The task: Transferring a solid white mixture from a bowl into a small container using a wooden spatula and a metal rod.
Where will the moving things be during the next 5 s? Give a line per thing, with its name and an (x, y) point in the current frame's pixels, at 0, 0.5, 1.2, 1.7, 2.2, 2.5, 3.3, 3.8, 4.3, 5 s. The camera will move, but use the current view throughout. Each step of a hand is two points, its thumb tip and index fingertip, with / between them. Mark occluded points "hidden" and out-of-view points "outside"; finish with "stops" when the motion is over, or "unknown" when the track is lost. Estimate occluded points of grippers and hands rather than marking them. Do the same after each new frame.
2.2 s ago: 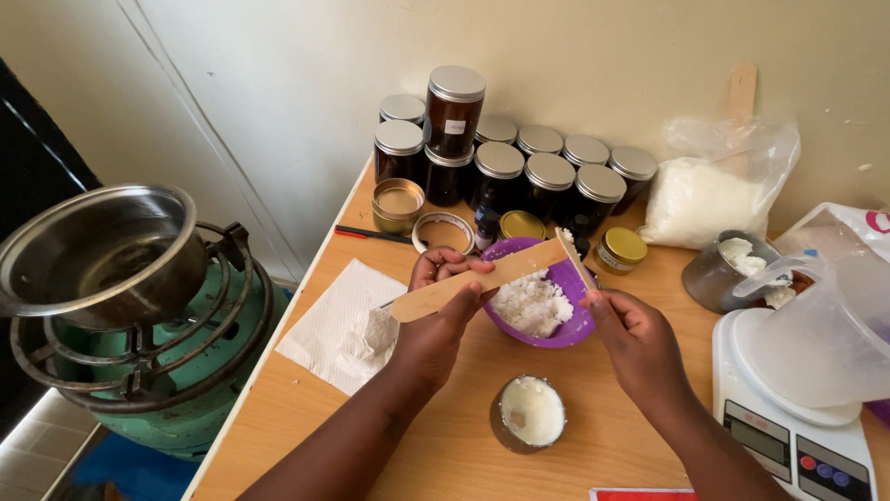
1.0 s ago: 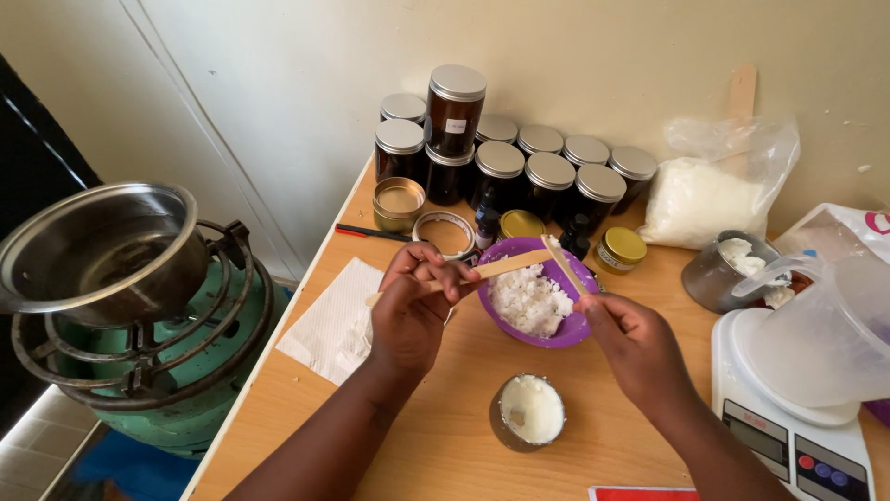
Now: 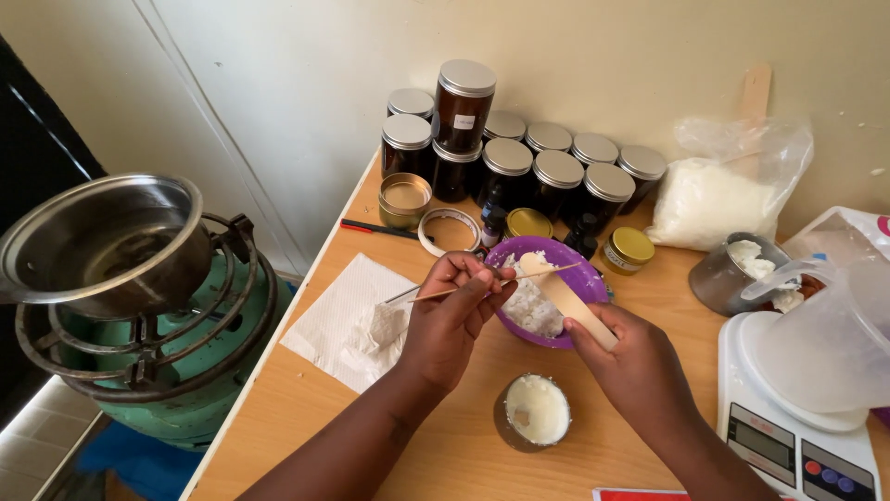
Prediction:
wooden spatula: (495, 283) (466, 281) (469, 266) (473, 273) (482, 284) (475, 280) (490, 292) (496, 299) (500, 301) (501, 305)
wooden spatula: (572, 305) (580, 297) (571, 295) (598, 278) (580, 285) (594, 281) (613, 308) (685, 272) (742, 234) (745, 254)
left hand: (485, 275)/(481, 278) (475, 272)/(472, 273) (444, 258)/(438, 259) (454, 282)/(440, 252) (476, 287)/(464, 272) (471, 282)/(455, 269) (480, 301)/(485, 296) (489, 308)/(490, 287) (494, 311)/(496, 292) (493, 320)/(510, 303)
right hand: (570, 324)/(571, 332) (583, 319)/(580, 328) (576, 316)/(571, 339) (592, 306)/(591, 311) (595, 316)/(595, 297) (610, 314)/(608, 293) (626, 311)/(658, 347) (686, 272)/(702, 250) (721, 242)/(746, 231) (616, 265)/(589, 248)

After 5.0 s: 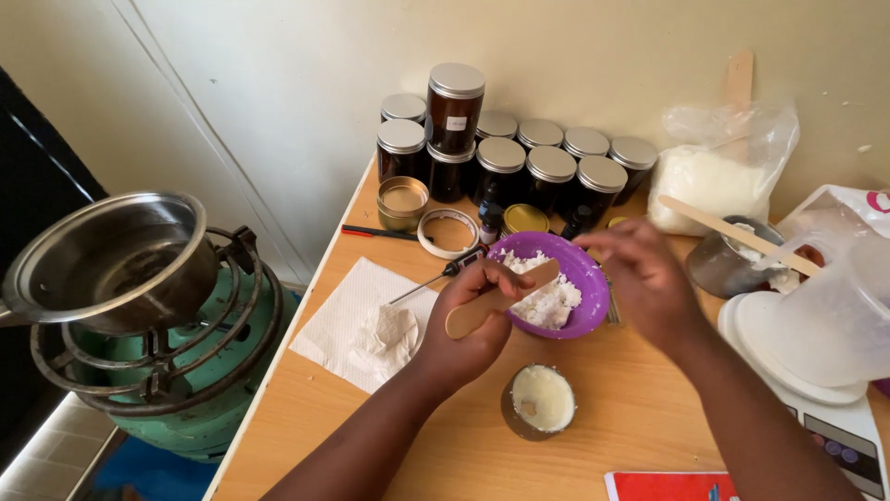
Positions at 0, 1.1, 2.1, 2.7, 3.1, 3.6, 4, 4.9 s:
wooden spatula: (502, 298) (531, 352) (634, 261) (677, 249) (693, 269) (661, 273) (664, 284) (607, 293)
left hand: (495, 313)/(511, 296) (536, 350)/(569, 316) (500, 303)/(483, 291) (498, 302)/(485, 292) (499, 299)/(486, 291) (498, 298)/(484, 289) (497, 297)/(484, 289) (535, 430)/(535, 350)
right hand: (613, 254)/(585, 239) (555, 313)/(551, 287) (635, 251)/(624, 268) (671, 240)/(655, 256) (669, 260)/(650, 262) (639, 267)/(621, 261) (638, 274)/(624, 256) (605, 276)/(578, 273)

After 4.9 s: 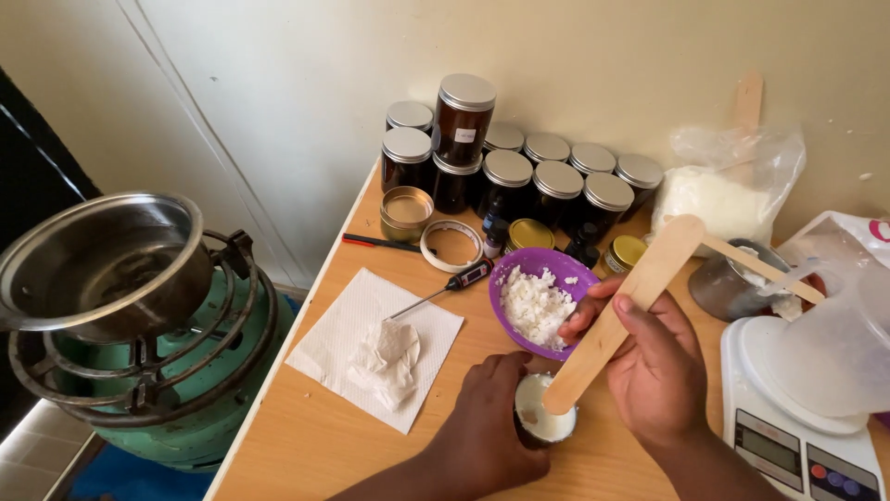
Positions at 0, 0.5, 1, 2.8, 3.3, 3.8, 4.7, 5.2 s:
wooden spatula: (623, 315) (606, 319) (591, 337) (603, 344) stops
small jar of white wax: (544, 411) (540, 396) (539, 390) stops
left hand: (544, 452)/(544, 368) (539, 442)/(533, 370) (539, 435)/(533, 358) stops
right hand: (623, 299)/(594, 294) (627, 267)/(592, 262) (622, 263)/(585, 286) unknown

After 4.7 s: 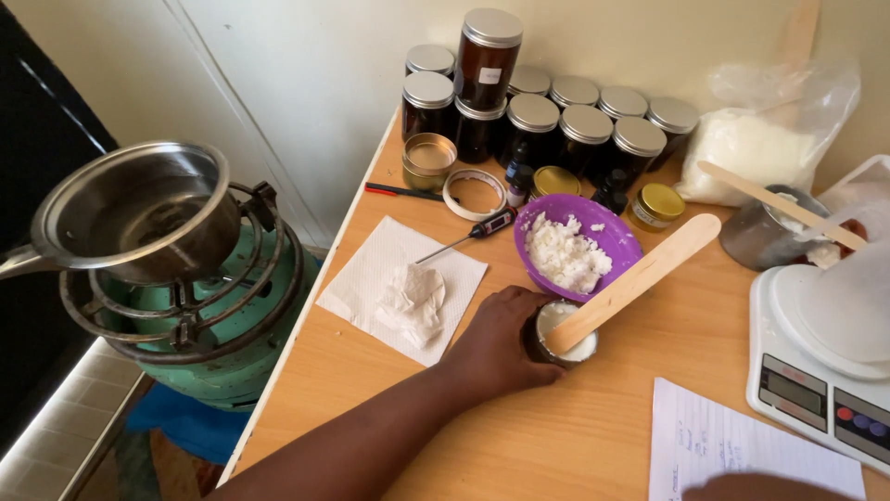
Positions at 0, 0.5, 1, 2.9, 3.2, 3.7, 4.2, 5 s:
red-covered notebook: hidden hidden (739, 446) hidden (702, 403) stops

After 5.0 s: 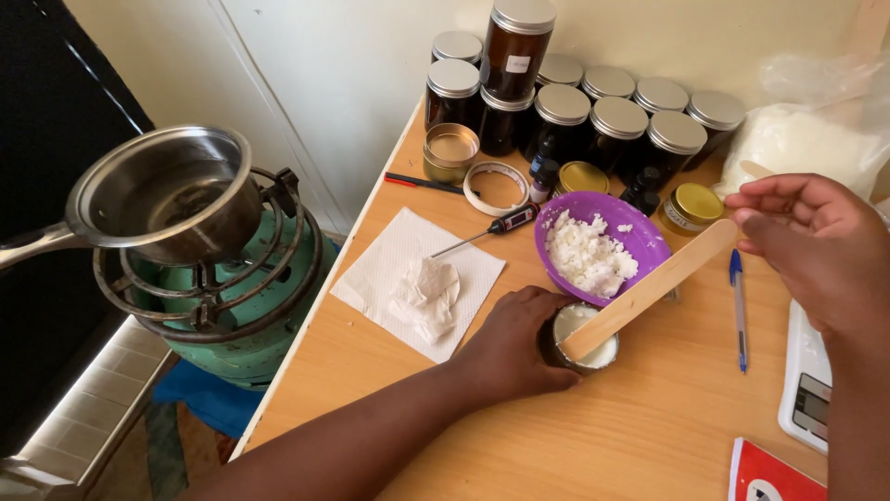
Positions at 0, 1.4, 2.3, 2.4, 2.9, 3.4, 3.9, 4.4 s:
wooden spatula: (655, 287) (659, 308) (654, 302) (653, 303) (656, 307) (655, 309) (722, 298) (676, 355)
small jar of white wax: (580, 338) (581, 340) (580, 339) (580, 340) (579, 338) (578, 338) (585, 359) (583, 366)
left hand: (578, 384)/(577, 303) (580, 385)/(581, 306) (580, 385)/(582, 303) (584, 386)/(583, 303) (591, 385)/(591, 312) (592, 382)/(602, 314) (585, 412)/(587, 326) (579, 413)/(586, 332)
right hand: (738, 214)/(745, 195) (765, 258)/(696, 301) (764, 244)/(699, 287) (764, 242)/(700, 284) (759, 247)/(692, 290) (755, 249)/(691, 289) (856, 262)/(789, 261) (743, 381)/(690, 372)

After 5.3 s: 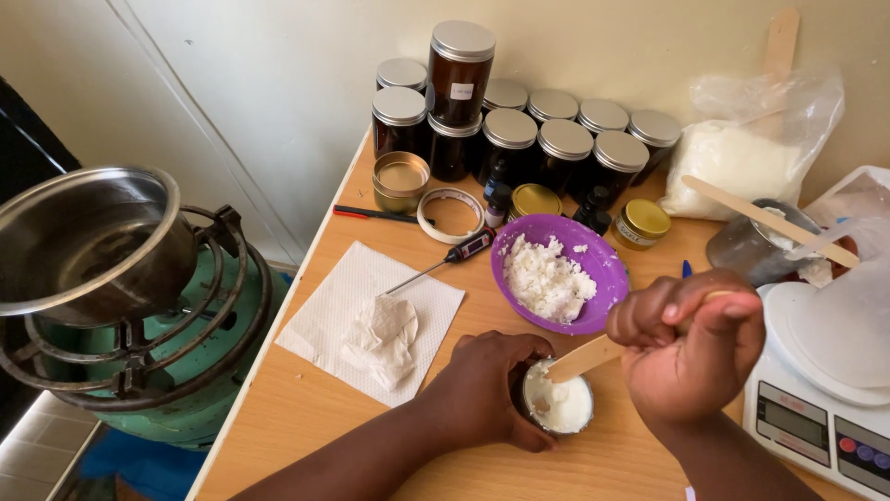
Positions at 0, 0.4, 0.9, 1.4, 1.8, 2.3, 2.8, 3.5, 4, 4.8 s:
wooden spatula: (633, 338) (619, 327) (676, 350) (638, 386) (629, 379) (632, 353) (625, 341) (627, 329) (659, 333) (657, 365)
left hand: (550, 453)/(552, 364) (552, 453)/(551, 364) (546, 469)/(556, 348) (545, 458)/(560, 366) (543, 457)/(560, 371) (545, 455)/(562, 371) (545, 457)/(564, 370) (547, 459)/(564, 369) (544, 463)/(549, 340) (549, 456)/(562, 363)
right hand: (742, 301)/(677, 319) (720, 259)/(658, 287) (818, 298)/(716, 322) (725, 413)/(655, 404) (712, 396)/(646, 391) (718, 335)/(658, 353) (716, 294)/(657, 321) (715, 256)/(657, 289) (782, 264)/(707, 303) (757, 357)/(678, 375)

